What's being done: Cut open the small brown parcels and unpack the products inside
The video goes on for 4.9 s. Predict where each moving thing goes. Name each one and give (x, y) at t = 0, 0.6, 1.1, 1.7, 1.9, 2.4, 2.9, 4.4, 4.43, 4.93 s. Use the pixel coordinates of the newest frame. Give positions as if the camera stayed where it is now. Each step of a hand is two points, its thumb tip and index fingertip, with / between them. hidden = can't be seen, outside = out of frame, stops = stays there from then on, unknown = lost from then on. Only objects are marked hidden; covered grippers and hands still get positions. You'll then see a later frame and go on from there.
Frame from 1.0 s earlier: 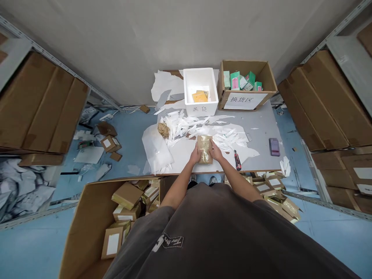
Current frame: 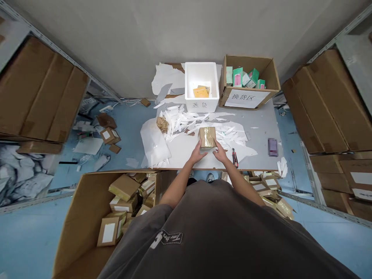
small brown taped parcel: (208, 139) (202, 140) (204, 146) (203, 146) (203, 146) (201, 146) (203, 146) (205, 158) stops
red and black utility knife: (235, 157) (235, 157) (235, 157) (234, 157) (231, 152) (203, 143) (214, 158) (223, 162) (223, 161) (225, 164)
left hand: (207, 150)/(201, 138) (203, 144)/(193, 137) (205, 151)/(194, 141) (202, 157)/(195, 139) (204, 157)/(196, 138) (203, 157)/(197, 139) (203, 157)/(197, 139) (209, 168)/(210, 159) stops
right hand: (213, 150)/(213, 137) (206, 137)/(209, 128) (210, 147)/(211, 140) (233, 153)/(232, 153) (228, 148)/(231, 147) (200, 143)/(202, 141) (209, 163)/(209, 159) (222, 162)/(221, 163) (222, 162)/(221, 163) (222, 165)/(222, 167)

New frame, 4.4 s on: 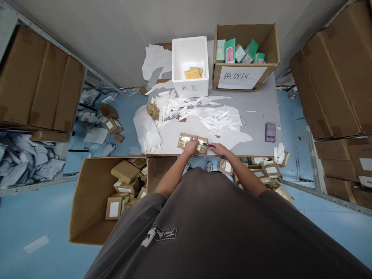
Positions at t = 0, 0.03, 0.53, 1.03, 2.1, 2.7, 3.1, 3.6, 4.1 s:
red and black utility knife: (212, 147) (212, 147) (214, 149) (216, 149) (246, 140) (223, 141) (227, 150) (221, 146) (219, 146)
left hand: (197, 154)/(199, 144) (197, 154)/(199, 145) (197, 154)/(198, 144) (200, 148)/(197, 133) (198, 142)/(196, 137) stops
right hand: (210, 148)/(209, 149) (210, 148)/(210, 148) (210, 151)/(210, 152) (216, 149)/(214, 150) (238, 139)/(239, 139) (222, 142)/(225, 140) (224, 144)/(227, 147) (224, 139)/(224, 143) (220, 138)/(220, 142)

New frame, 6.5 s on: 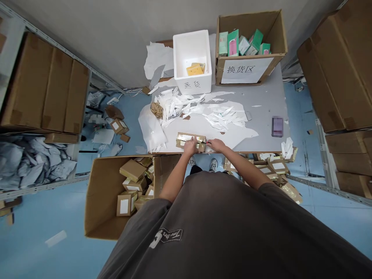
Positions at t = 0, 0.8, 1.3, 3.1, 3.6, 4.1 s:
red and black utility knife: (210, 143) (209, 148) (214, 150) (208, 133) (212, 146) hidden
left hand: (198, 154)/(197, 138) (198, 153)/(198, 139) (198, 146)/(195, 132) (196, 148)/(191, 140) unknown
right hand: (207, 145)/(209, 145) (206, 148)/(208, 151) (212, 149)/(211, 150) (203, 132)/(208, 131) (207, 145)/(204, 140) unknown

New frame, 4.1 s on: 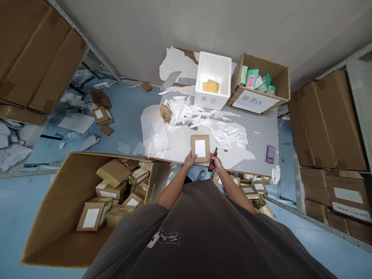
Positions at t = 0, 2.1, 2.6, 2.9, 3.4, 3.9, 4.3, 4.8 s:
small brown taped parcel: (201, 148) (200, 145) (202, 147) (203, 146) (194, 143) (191, 149) stops
red and black utility knife: hidden (206, 159) (209, 170) (210, 161) (211, 148) (211, 150) (210, 155) (216, 161)
left hand: (197, 153)/(194, 150) (200, 152)/(198, 135) (203, 154)/(200, 135) (201, 154)/(197, 136) (197, 154)/(203, 144) (195, 156)/(199, 151) (194, 157)/(198, 151) (198, 154)/(199, 141)

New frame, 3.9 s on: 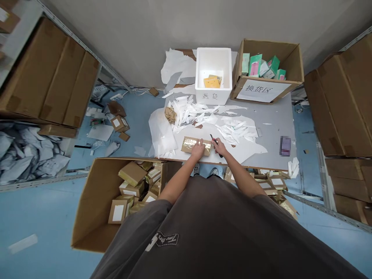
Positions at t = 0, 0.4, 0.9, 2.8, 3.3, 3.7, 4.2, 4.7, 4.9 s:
red and black utility knife: (217, 146) (216, 152) (222, 157) (209, 146) (211, 155) (209, 146) (209, 156) (208, 160) (210, 163)
left hand: (201, 153)/(204, 148) (200, 155)/(204, 148) (203, 151)/(203, 138) (196, 150)/(195, 141) (193, 157)/(201, 151) (193, 155)/(197, 148) (194, 157)/(198, 144) (193, 155)/(198, 144) (197, 155)/(199, 145)
right hand: (211, 141)/(213, 143) (210, 153)/(212, 154) (218, 152)/(219, 157) (202, 143)/(207, 141) (203, 153)/(211, 150) (203, 144)/(208, 142) (206, 152)/(209, 157) (203, 156)/(207, 161) (205, 158)/(209, 164)

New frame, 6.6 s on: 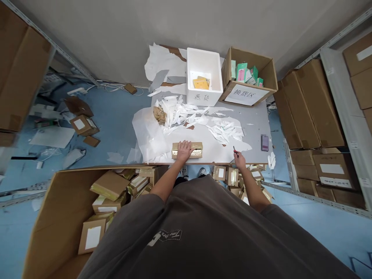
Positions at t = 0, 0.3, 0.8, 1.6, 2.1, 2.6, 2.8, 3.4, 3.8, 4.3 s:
small brown taped parcel: (187, 150) (189, 152) (191, 153) (187, 153) (191, 151) (180, 148) (178, 148) (179, 147) stops
red and black utility knife: (237, 154) (220, 156) (224, 151) stops
left hand: (194, 152)/(191, 143) (195, 152)/(191, 143) (196, 150)/(190, 145) (177, 155)/(173, 150) (192, 159)/(193, 159) (180, 155)/(182, 155) (182, 159)/(181, 152) (184, 164)/(177, 146) stops
right hand: (226, 152)/(227, 151) (222, 149)/(221, 153) (224, 148)/(225, 148) (191, 151)/(197, 140) (203, 150)/(203, 149) (191, 147)/(193, 150) (189, 146)/(191, 150) (185, 150)/(180, 147) (181, 139)/(174, 130) (179, 149)/(176, 138)

